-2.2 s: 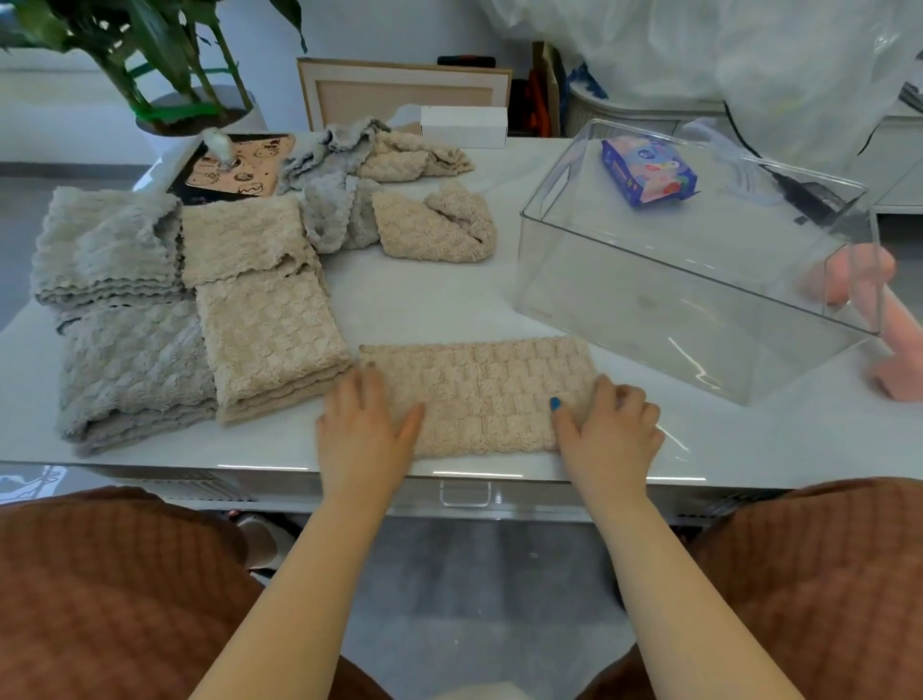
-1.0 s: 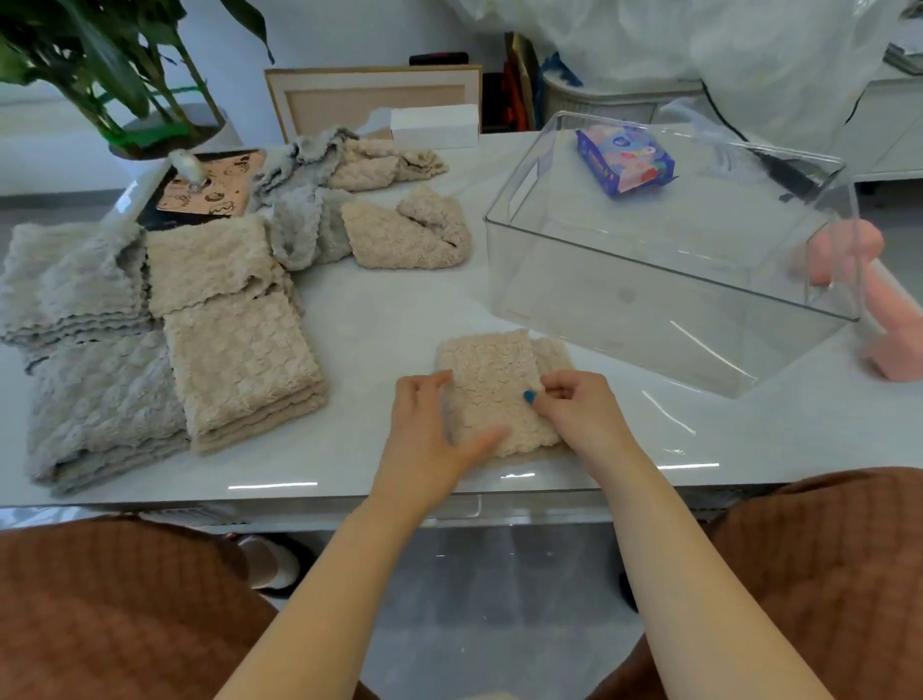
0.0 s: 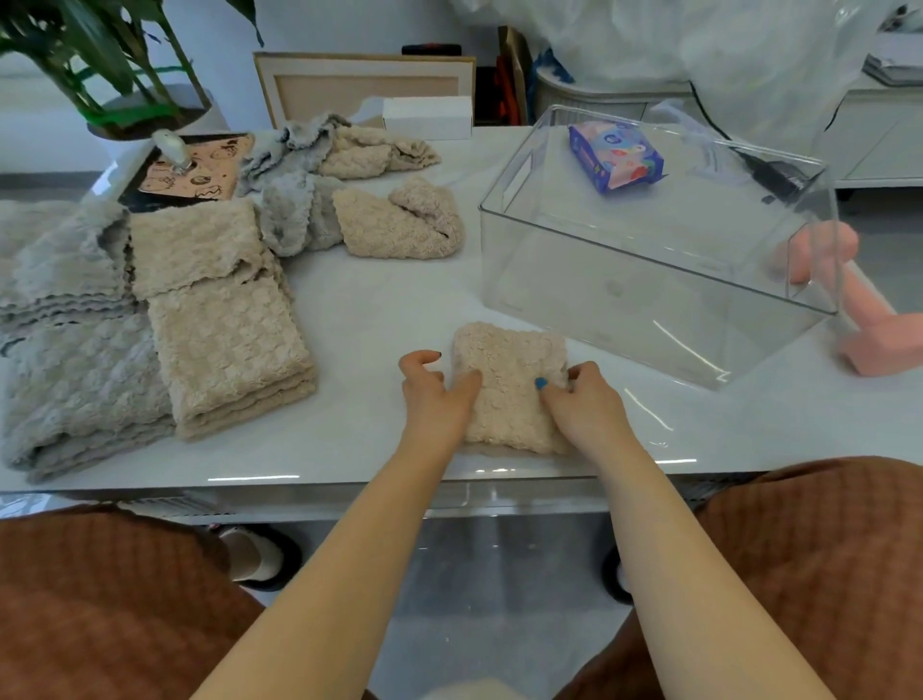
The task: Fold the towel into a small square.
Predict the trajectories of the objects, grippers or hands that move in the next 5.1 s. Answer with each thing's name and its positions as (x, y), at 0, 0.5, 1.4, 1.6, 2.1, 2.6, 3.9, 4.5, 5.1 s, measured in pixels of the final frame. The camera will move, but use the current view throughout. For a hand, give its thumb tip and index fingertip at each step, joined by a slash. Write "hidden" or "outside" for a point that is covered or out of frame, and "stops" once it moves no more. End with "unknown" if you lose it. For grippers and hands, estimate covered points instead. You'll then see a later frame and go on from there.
beige textured towel: (511, 387) (366, 346) (224, 334) stops
beige textured towel: (398, 222) (398, 222) (398, 222) (398, 222) (399, 219) (394, 290) (456, 375) (440, 377) (460, 382)
left hand: (474, 370)/(444, 349) (312, 354)/(337, 333) (226, 329)/(227, 297) (352, 301)/(364, 283) (407, 256)/(392, 238) (385, 336)/(391, 321) (408, 386)/(384, 360) (381, 374)/(374, 361) (378, 360)/(351, 309)
right hand: (549, 379)/(556, 391) (414, 342)/(419, 323) (369, 314)/(347, 301) (456, 323)/(438, 311) (476, 343)/(458, 328) (469, 338)/(452, 283) (544, 414)/(550, 393) (549, 372)/(542, 367) (558, 380)/(575, 373)

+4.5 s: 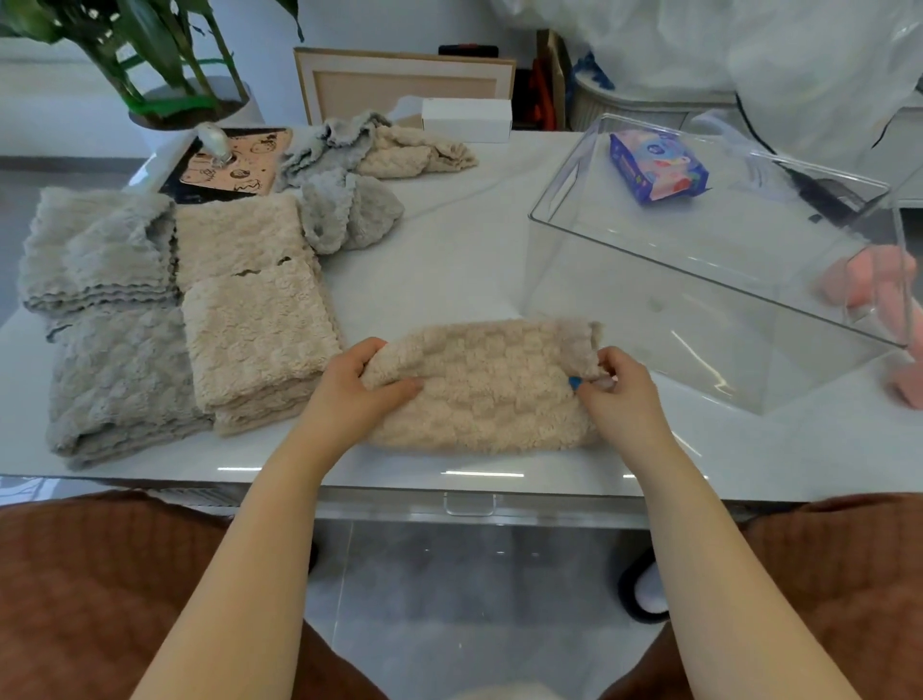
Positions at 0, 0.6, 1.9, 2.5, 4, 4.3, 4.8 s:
beige textured towel: (483, 387) (501, 393) (499, 403) (499, 410) (472, 389) (514, 389) (508, 390)
left hand: (423, 380)/(415, 366) (418, 366)/(394, 313) (389, 406)/(393, 370) (389, 427)/(396, 389) (387, 353)/(343, 287) (507, 432)/(536, 372) (442, 431)/(455, 382)
right hand: (589, 386)/(583, 381) (596, 394)/(613, 388) (611, 371)/(613, 395) (613, 371)/(621, 387) (556, 412)/(571, 378) (589, 355)/(559, 394) (565, 402)/(564, 392)

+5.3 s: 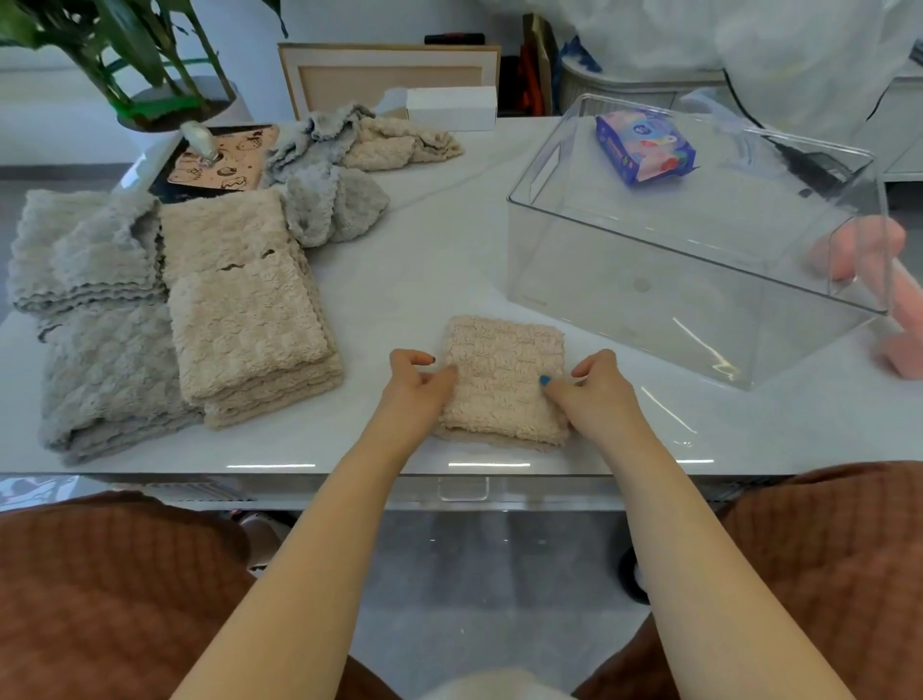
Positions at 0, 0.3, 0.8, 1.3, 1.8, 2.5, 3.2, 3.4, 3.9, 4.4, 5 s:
beige textured towel: (502, 380) (490, 372) (379, 314) (398, 284) (355, 233) stops
crumpled beige towel: (399, 143) (399, 143) (399, 143) (399, 143) (399, 143) (399, 143) (416, 143) (367, 121) (440, 205) (557, 341) (583, 323)
gray textured towel: (313, 140) (313, 140) (313, 140) (313, 140) (313, 140) (313, 140) (347, 139) (339, 78) (439, 197) (470, 349) (524, 317)
gray textured towel: (335, 203) (335, 203) (335, 203) (335, 203) (335, 203) (335, 203) (349, 187) (343, 139) (410, 272) (460, 309) (474, 284)
left hand: (454, 366)/(437, 357) (447, 371)/(441, 350) (354, 326)/(355, 293) (379, 291)/(372, 283) (341, 252)/(328, 246) (354, 201)/(316, 125) (327, 166)/(336, 143) (304, 123)/(324, 80) (418, 288)/(414, 213) (400, 418)/(409, 330) (486, 350)/(494, 305)
right hand: (548, 375)/(571, 372) (528, 386)/(545, 365) (437, 323)/(407, 298) (437, 298)/(421, 269) (390, 255)/(372, 229) (406, 180)/(408, 157) (370, 157)/(364, 145) (386, 120)/(374, 92) (473, 267)/(475, 224) (562, 406)/(552, 357) (576, 379)/(570, 337)

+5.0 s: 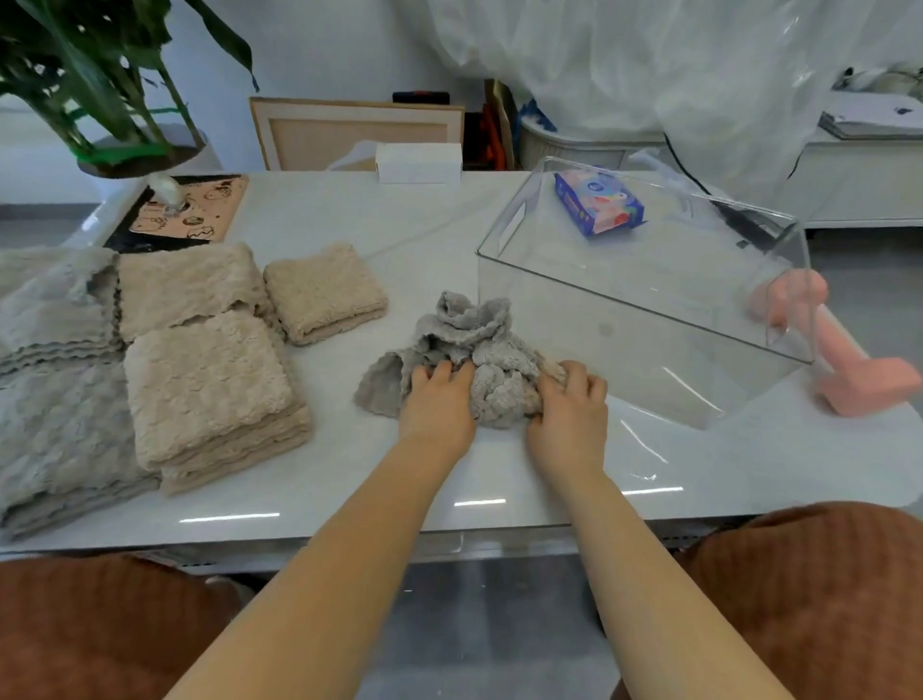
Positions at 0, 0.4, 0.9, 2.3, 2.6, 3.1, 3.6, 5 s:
crumpled beige towel: (549, 375) (546, 346) (553, 331) (579, 401) stops
gray textured towel: (493, 368) (508, 328) (515, 314) (447, 411) (413, 396) (404, 398) (379, 360) (396, 450)
gray textured towel: (444, 339) (474, 288) (492, 265) (470, 338) stops
left hand: (457, 399)/(464, 355) (470, 361)/(478, 323) (463, 358)/(477, 294) (389, 456)/(380, 446) (344, 352)/(341, 359) (398, 468)/(379, 423) (339, 370)/(345, 351) (319, 429)/(319, 449)
right hand: (545, 426)/(538, 384) (558, 379)/(544, 351) (562, 367)/(549, 339) (570, 379)/(551, 366) (539, 369)/(538, 374) (520, 373)/(506, 361) (455, 372)/(452, 362) (491, 386)/(492, 391)

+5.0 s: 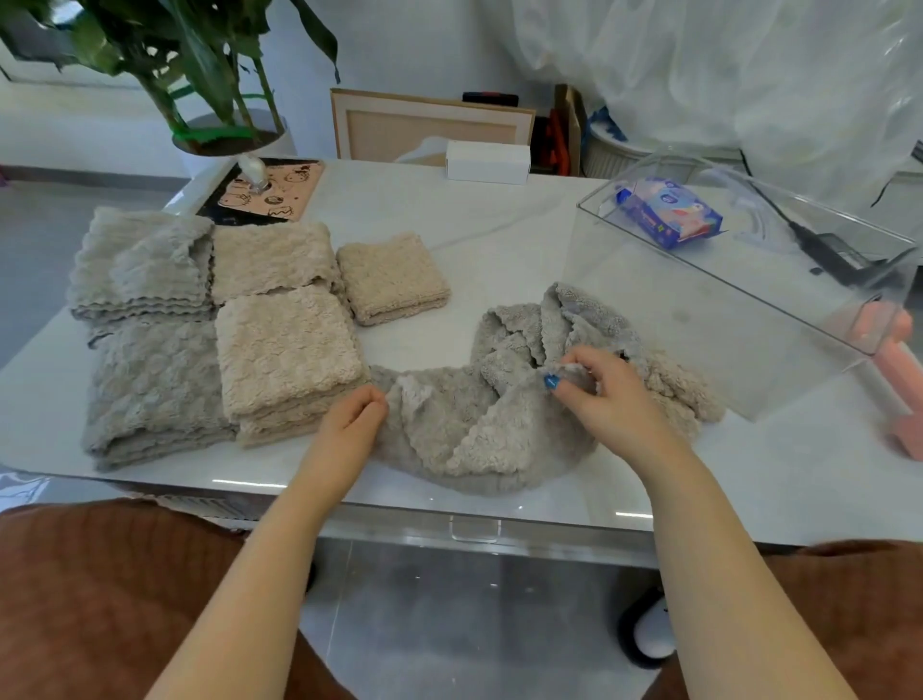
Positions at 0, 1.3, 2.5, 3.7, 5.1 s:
gray textured towel: (476, 426) (454, 471) (502, 442) (432, 454) (418, 339)
left hand: (384, 403)/(383, 422) (355, 487)/(374, 439) (407, 416)/(386, 432) (399, 434)/(372, 422) (433, 384)/(432, 343)
right hand: (553, 382)/(553, 387) (542, 424)/(550, 400) (594, 393)/(627, 375) (479, 451)/(470, 400) (478, 372)/(464, 339)

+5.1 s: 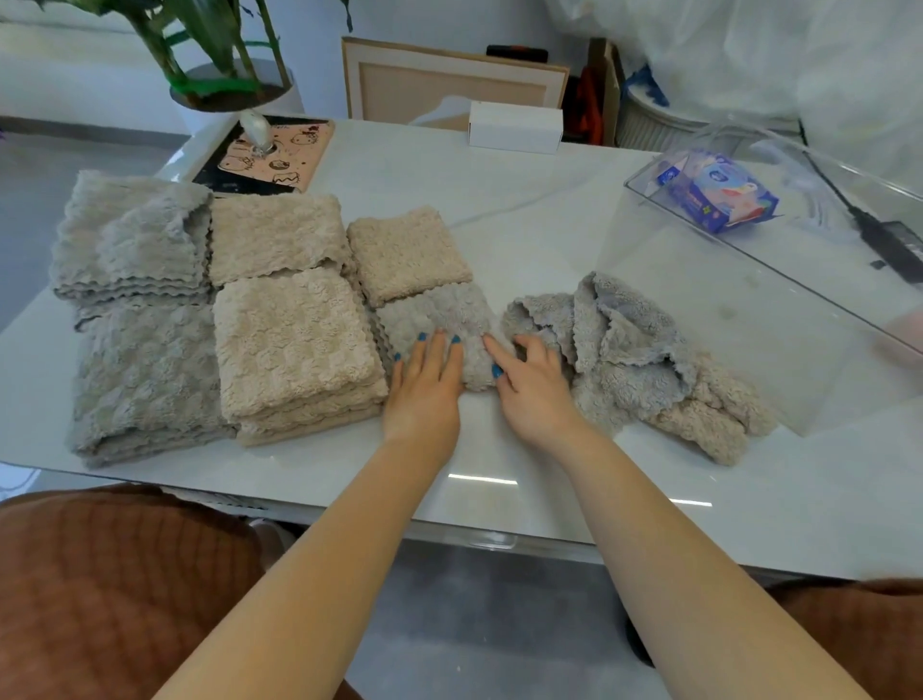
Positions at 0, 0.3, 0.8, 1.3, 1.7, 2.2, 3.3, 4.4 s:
gray textured towel: (437, 332) (435, 314) stops
gray textured towel: (609, 346) (609, 346) (611, 364) (649, 374) (633, 379) (645, 406) (573, 501) (575, 471)
left hand: (451, 381)/(451, 335) (434, 362)/(447, 313) (449, 349)/(452, 302) (592, 355)/(597, 352) (574, 338)/(573, 370) (551, 406)/(588, 370) (441, 396)/(420, 408) (431, 388)/(423, 362)
right hand: (501, 370)/(487, 332) (499, 353)/(496, 320) (624, 381)/(625, 387) (669, 401)/(668, 358) (656, 397)/(652, 411) (655, 405)/(626, 415) (662, 410)/(673, 413) (687, 429)/(681, 434)

